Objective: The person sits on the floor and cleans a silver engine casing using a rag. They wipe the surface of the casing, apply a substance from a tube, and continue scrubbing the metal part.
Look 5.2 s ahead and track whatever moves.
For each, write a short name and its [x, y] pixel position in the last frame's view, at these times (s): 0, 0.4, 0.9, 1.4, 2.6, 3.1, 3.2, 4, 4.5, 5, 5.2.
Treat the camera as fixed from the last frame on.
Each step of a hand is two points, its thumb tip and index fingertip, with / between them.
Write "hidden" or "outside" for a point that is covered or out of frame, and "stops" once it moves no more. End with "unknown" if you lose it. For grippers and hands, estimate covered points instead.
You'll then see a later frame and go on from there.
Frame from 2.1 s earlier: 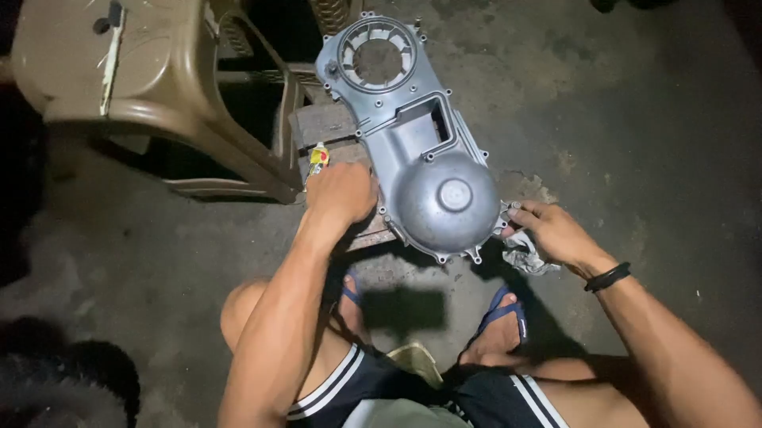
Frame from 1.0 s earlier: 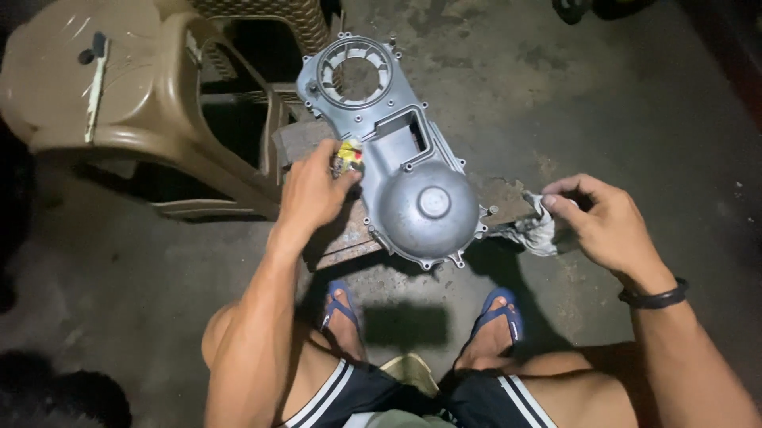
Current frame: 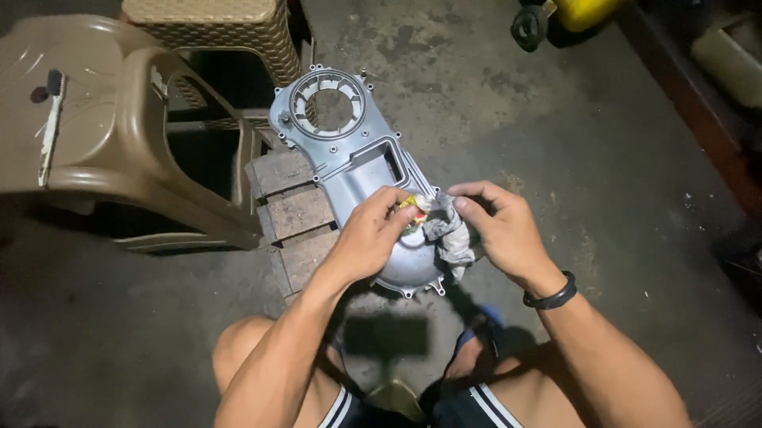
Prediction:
grey-white rag: [452, 237] [444, 238] [440, 239] [441, 238] [464, 245] [503, 239] [495, 239] [467, 244] [442, 252] [445, 229] [453, 231]
yellow metal polish tube: [411, 213] [406, 218] [413, 217] [413, 218] [332, 197] [299, 208] [301, 206] [297, 213] stops
left hand: [417, 213]/[415, 213] [401, 191]/[389, 220] [412, 193]/[394, 217] [412, 194]/[393, 216] [350, 183]/[331, 210] [307, 218]/[291, 202] [310, 216]/[293, 199] [360, 263]/[347, 246] [367, 271]/[358, 247] stops
right hand: [458, 205]/[451, 193] [447, 211]/[436, 198] [444, 213]/[435, 200] [446, 211]/[436, 201] [476, 205]/[464, 193] [520, 205]/[511, 190] [512, 208]/[502, 194] [463, 216]/[458, 205] [438, 252]/[430, 241] [416, 262]/[411, 256] [419, 262]/[428, 262]

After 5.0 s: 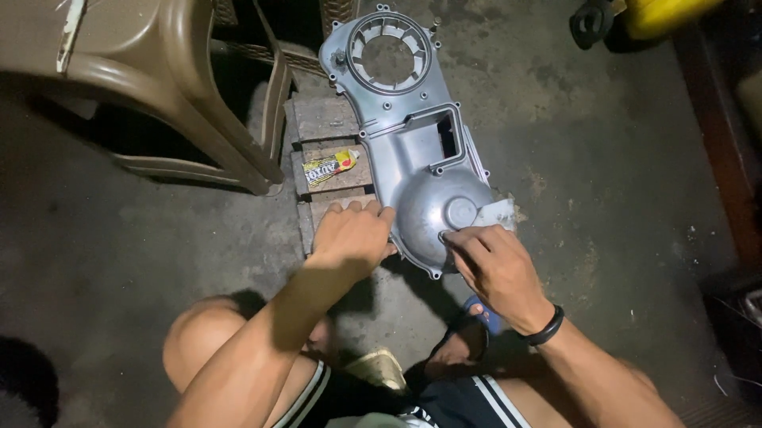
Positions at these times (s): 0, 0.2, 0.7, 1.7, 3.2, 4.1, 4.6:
grey-white rag: [493, 219] [499, 223] [492, 214] [499, 219] [509, 215] [513, 222] [513, 228]
left hand: [391, 244]/[382, 218] [391, 245]/[381, 219] [392, 246]/[382, 221] [393, 247]/[382, 229] [376, 227]/[376, 232] stops
right hand: [453, 247]/[448, 239] [455, 247]/[463, 249] [444, 240]/[450, 241] [459, 249]/[464, 244] [473, 242]/[458, 233] [483, 249]/[464, 235] [479, 253]/[470, 232]

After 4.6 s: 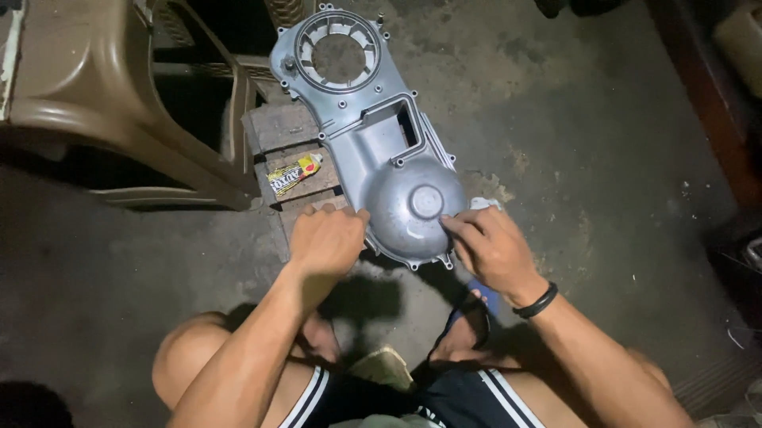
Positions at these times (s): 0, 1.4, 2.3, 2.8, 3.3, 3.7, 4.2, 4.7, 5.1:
grey-white rag: [483, 207] [492, 212] [492, 204] [490, 204] [488, 203] [466, 212] [465, 238] [471, 236] [476, 208]
right hand: [454, 236]/[442, 217] [452, 244]/[435, 229] [451, 240]/[444, 219] [444, 235]/[434, 222] [446, 239]/[432, 224] [457, 217]/[452, 207] [457, 214]/[454, 203] [459, 205]/[449, 195] [441, 244]/[427, 240]

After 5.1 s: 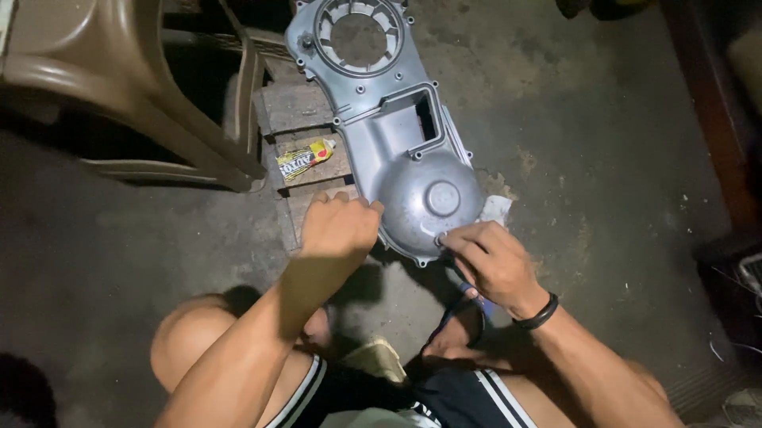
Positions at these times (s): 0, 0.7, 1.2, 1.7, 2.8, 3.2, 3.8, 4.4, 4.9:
grey-white rag: [493, 212] [480, 233] [496, 245] stops
left hand: [363, 222]/[365, 221] [370, 220]/[364, 212] [421, 275]/[437, 227] [407, 266]/[411, 212] [390, 286]/[413, 248] [386, 273]/[409, 247] [408, 282]/[436, 254] [397, 277]/[410, 229] [390, 265]/[397, 224]
right hand: [453, 245]/[439, 240] [480, 233]/[483, 226] [515, 223]/[512, 219] [516, 225]/[508, 222] [512, 223]/[508, 221] [510, 224]/[505, 220] [505, 222]/[499, 215] [511, 223]/[506, 216] [512, 226]/[510, 216]

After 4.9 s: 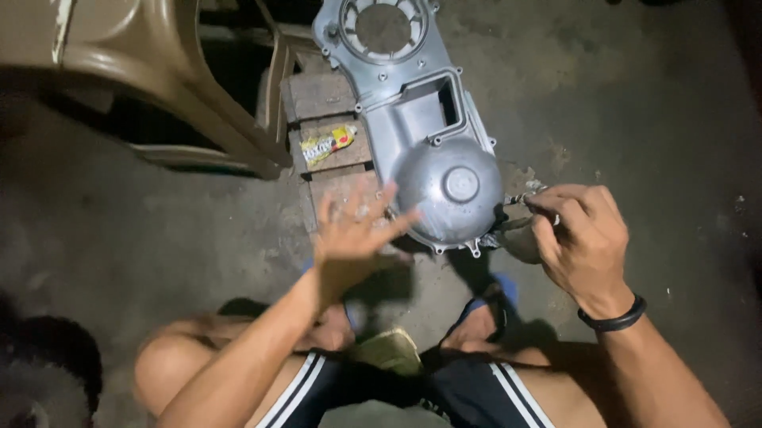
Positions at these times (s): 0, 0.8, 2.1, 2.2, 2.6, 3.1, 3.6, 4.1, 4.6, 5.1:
grey-white rag: [517, 233] [508, 220] [499, 222] [498, 222] [495, 222] [492, 226] stops
left hand: [411, 251]/[419, 210] [417, 265]/[425, 215] [416, 243]/[412, 191] [415, 262]/[419, 216] [426, 267]/[440, 215] [427, 265]/[437, 210] [418, 247]/[409, 182] [433, 271]/[419, 201] [427, 227]/[405, 171] [428, 256]/[400, 193]
right hand: [539, 212]/[537, 201] [520, 187]/[516, 177] [510, 180]/[508, 167] [509, 183]/[507, 171] [507, 186]/[503, 173] [502, 189]/[498, 178] stops

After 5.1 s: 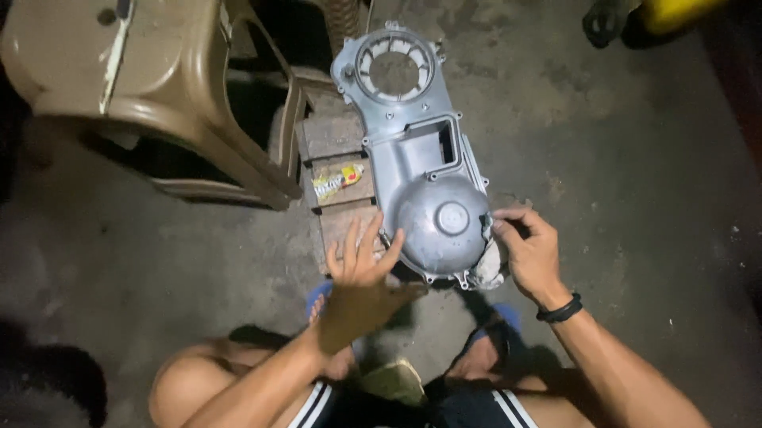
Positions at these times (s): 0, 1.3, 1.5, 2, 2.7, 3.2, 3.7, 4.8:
left hand: [430, 287]/[404, 228] [434, 249]/[412, 194] [436, 261]/[418, 204] [440, 241]/[419, 191] [425, 302]/[428, 241] [435, 274]/[430, 215] [437, 288]/[437, 234] [432, 290]/[438, 237]

